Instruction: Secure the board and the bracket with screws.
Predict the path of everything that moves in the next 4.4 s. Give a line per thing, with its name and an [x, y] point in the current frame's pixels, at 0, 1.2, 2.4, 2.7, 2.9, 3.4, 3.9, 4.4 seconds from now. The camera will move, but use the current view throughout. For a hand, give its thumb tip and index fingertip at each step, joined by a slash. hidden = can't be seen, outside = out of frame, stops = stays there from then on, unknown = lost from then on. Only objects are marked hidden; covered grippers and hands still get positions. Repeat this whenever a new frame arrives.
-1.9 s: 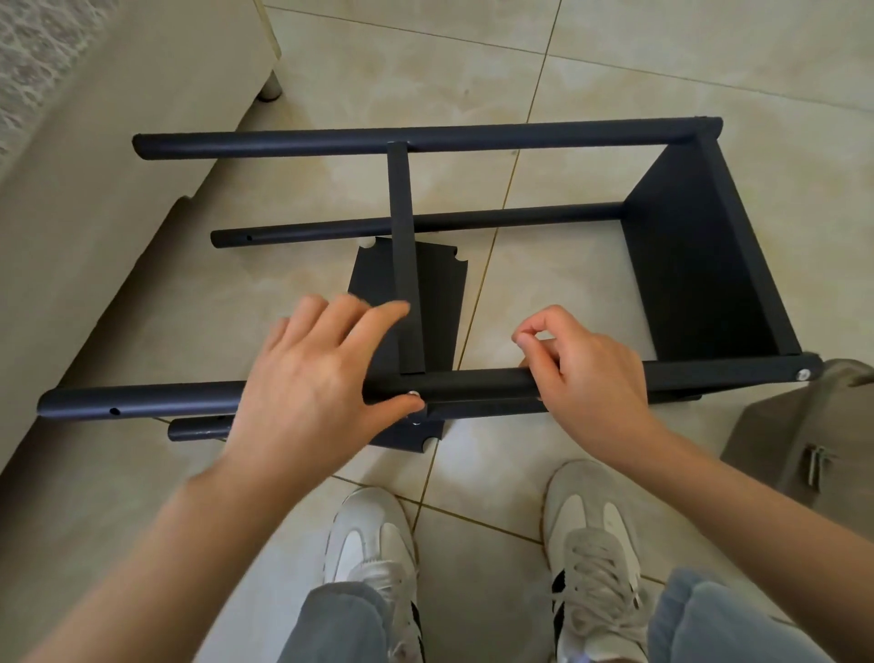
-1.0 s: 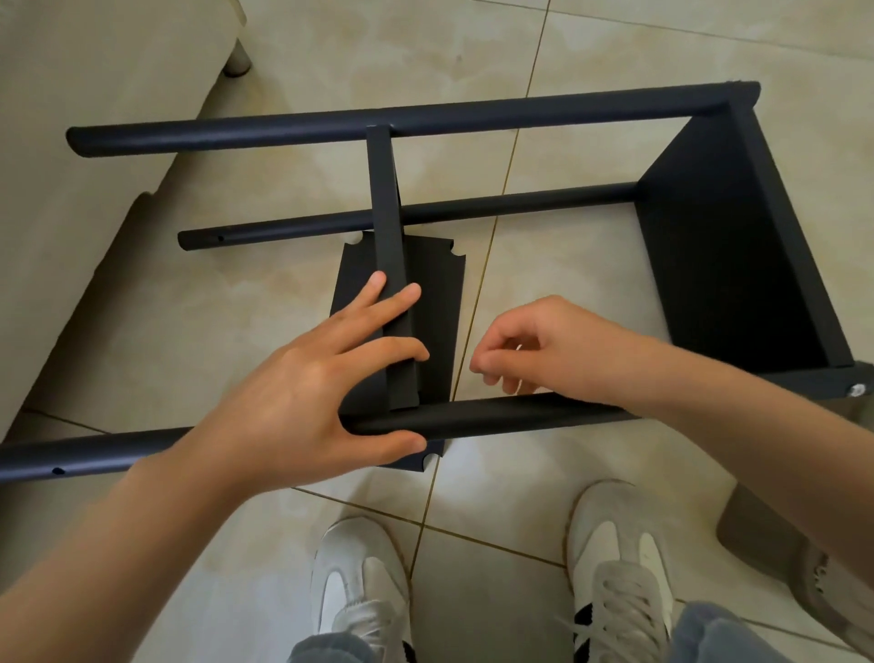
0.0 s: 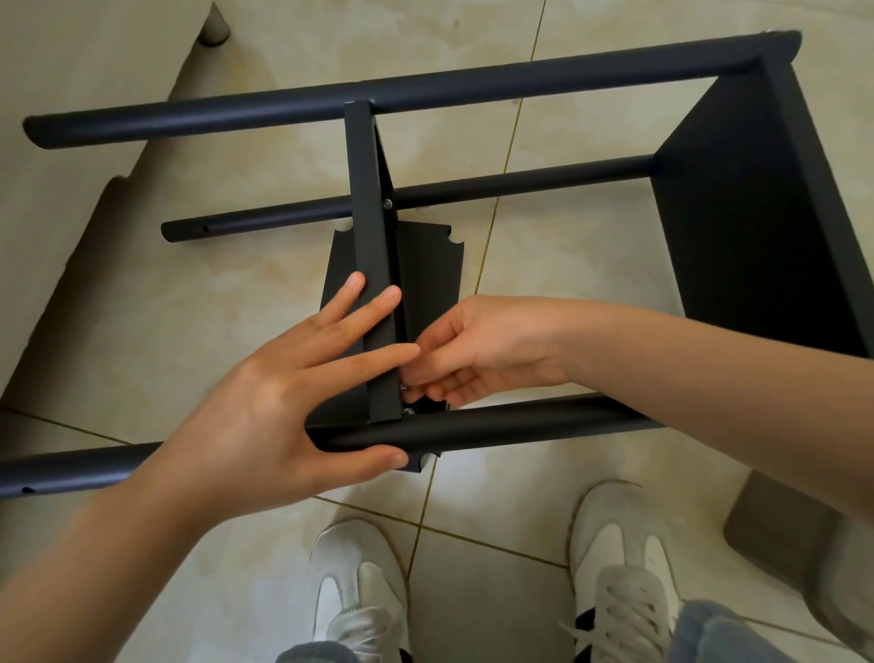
right hand: [402, 379]/[391, 384] [397, 401]/[386, 403] [397, 401]/[388, 414] [396, 402]/[393, 416] [393, 400]/[392, 416] [397, 403]/[397, 419] [400, 404]/[398, 415] [394, 405]/[390, 416]

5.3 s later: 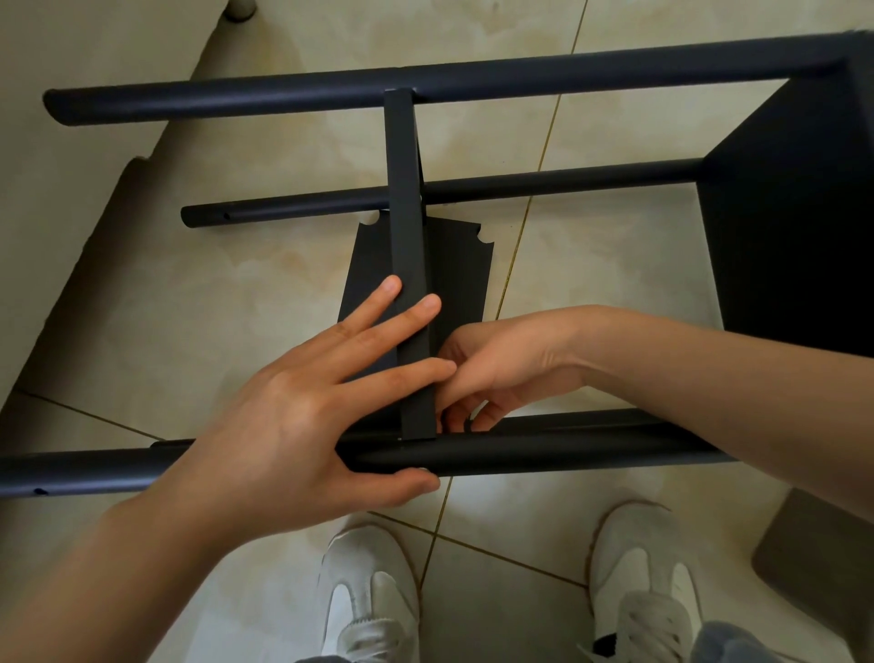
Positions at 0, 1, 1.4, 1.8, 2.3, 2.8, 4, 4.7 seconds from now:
right hand: [420, 417]/[418, 429] [427, 419]/[425, 432] [428, 419]/[429, 431] [429, 419]/[430, 431] [421, 417]/[439, 433] [422, 412]/[435, 431] stops

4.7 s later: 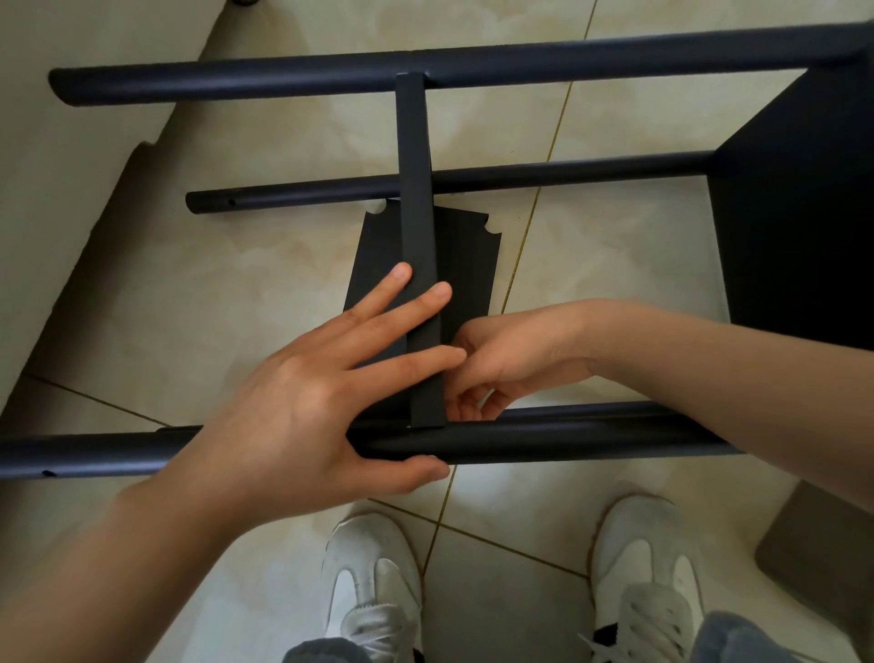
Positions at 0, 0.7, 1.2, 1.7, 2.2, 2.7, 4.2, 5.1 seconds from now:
black shelf rack with four poles: [419, 250] [420, 250] [421, 250] [425, 254] [426, 282] [427, 302] hidden hidden
left hand: [447, 463]/[461, 352] [449, 461]/[462, 350] [450, 461]/[463, 343] [456, 462]/[467, 339] [449, 461]/[449, 369] [384, 496]/[394, 484] unknown
right hand: [430, 405]/[435, 424] [433, 410]/[430, 419] [447, 405]/[431, 418] [468, 415]/[451, 431] [508, 444]/[489, 426] [546, 450]/[533, 423] outside unknown

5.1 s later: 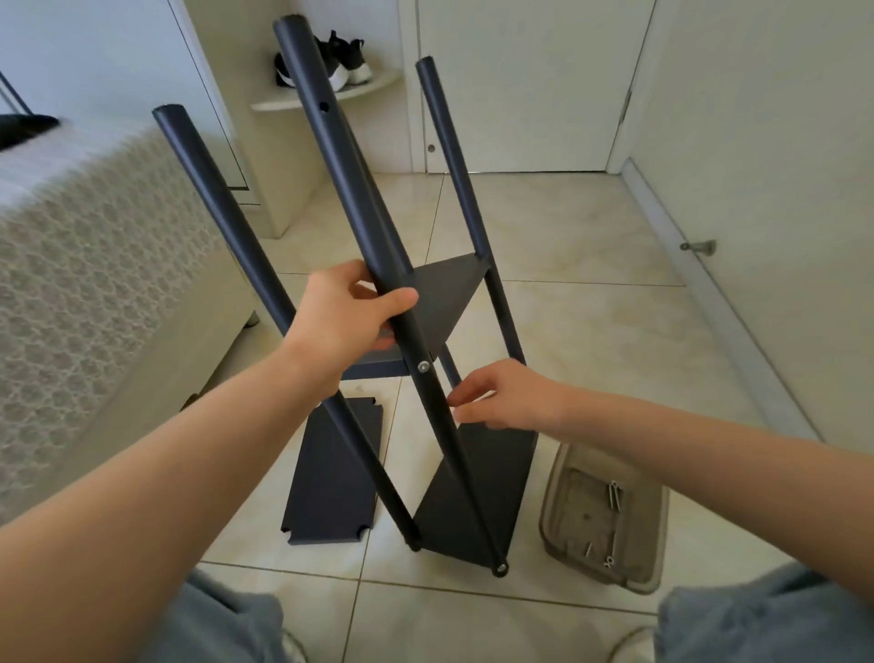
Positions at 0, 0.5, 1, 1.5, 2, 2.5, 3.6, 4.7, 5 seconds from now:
black shelf rack with four poles: [417, 314] [453, 330] [445, 332] [462, 316] [491, 313] [485, 324] [481, 328] stops
left hand: [411, 289]/[399, 277] [426, 345]/[419, 326] [386, 338]/[378, 308] [375, 296]/[363, 264] [374, 295]/[364, 268] [360, 317]/[350, 286] [529, 370]/[546, 338] [595, 383]/[562, 318] [594, 379]/[563, 318]
right hand: [449, 407]/[444, 399] [548, 296]/[572, 284] [560, 293]/[569, 268] [589, 303]/[600, 274] [602, 330]/[616, 295] [589, 342]/[605, 302] [592, 345]/[586, 313] [597, 325]/[602, 272] [598, 323]/[605, 295]

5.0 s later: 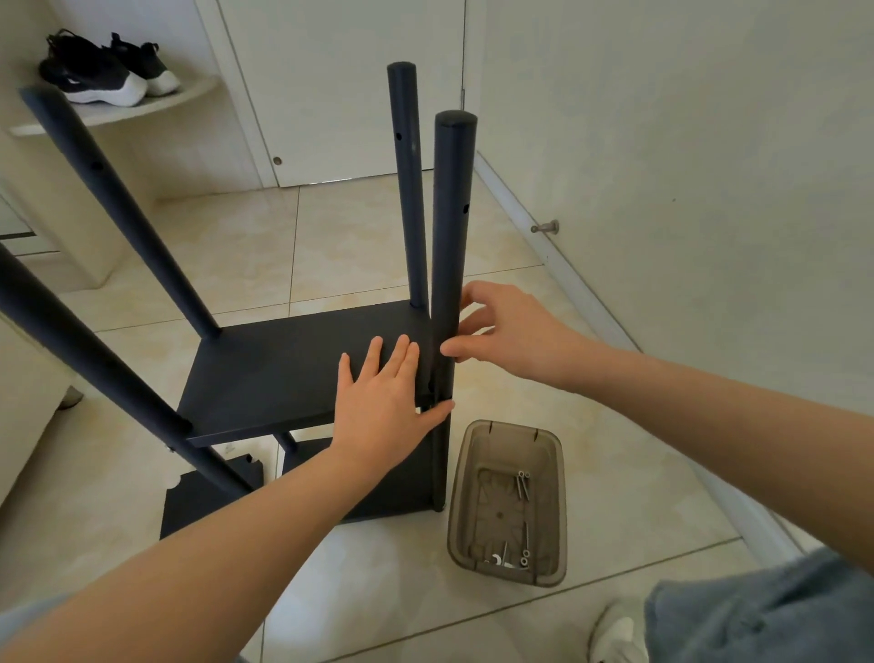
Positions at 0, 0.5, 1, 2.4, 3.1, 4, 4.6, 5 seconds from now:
long silver screw: [504, 552] [504, 552] [504, 552] hidden [488, 420] [454, 413] [464, 412] [453, 407]
left hand: [454, 392]/[415, 333] [448, 402]/[416, 339] [449, 404]/[417, 342] [451, 403]/[417, 343] [434, 407]/[415, 342] [434, 389]/[440, 398] [430, 389]/[431, 399] [431, 391]/[444, 397]
right hand: [434, 339]/[438, 306] [489, 419]/[489, 407] [515, 521]/[516, 521] [509, 509]/[503, 514] [495, 433]/[490, 422] [460, 430]/[459, 420] [471, 424]/[471, 418] [456, 408]/[456, 406]

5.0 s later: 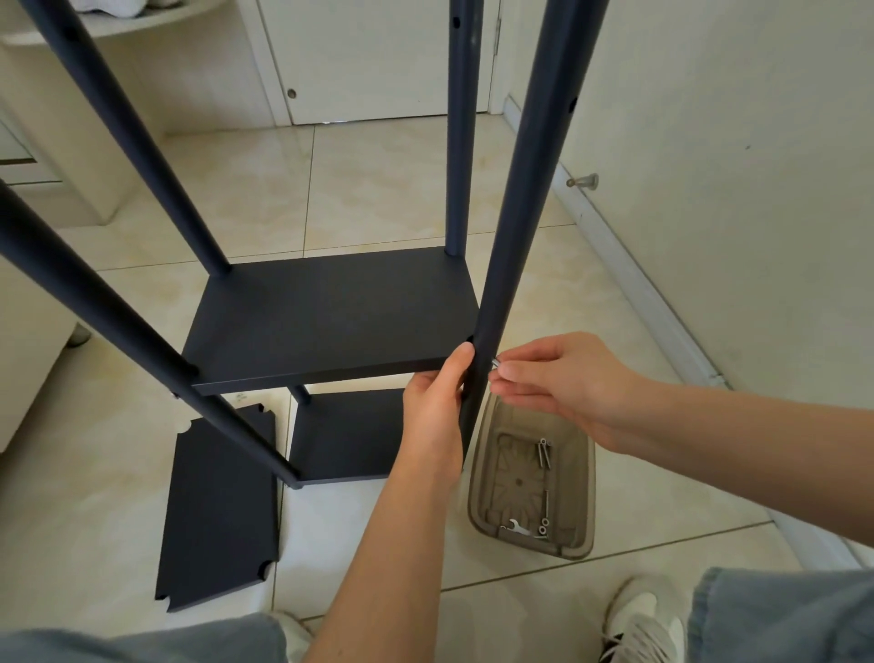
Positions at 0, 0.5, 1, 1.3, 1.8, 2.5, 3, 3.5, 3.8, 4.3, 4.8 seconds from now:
left hand: [466, 344]/[479, 352] [467, 353]/[478, 358] [467, 356]/[463, 362] [465, 353]/[471, 361] [464, 346]/[475, 354] [461, 349]/[448, 358] [458, 351]/[449, 350] [458, 369]/[442, 388] [488, 370]/[460, 345] [486, 369]/[465, 336] [478, 364]/[441, 323]
right hand: [496, 366]/[494, 362] [492, 369]/[486, 362] [490, 378]/[488, 367] [493, 371]/[487, 365] [490, 373]/[499, 372] [481, 362]/[482, 331] [475, 358]/[478, 325] [476, 372]/[451, 312] [475, 373]/[457, 315] [455, 332]/[449, 328] [477, 318]/[473, 343]

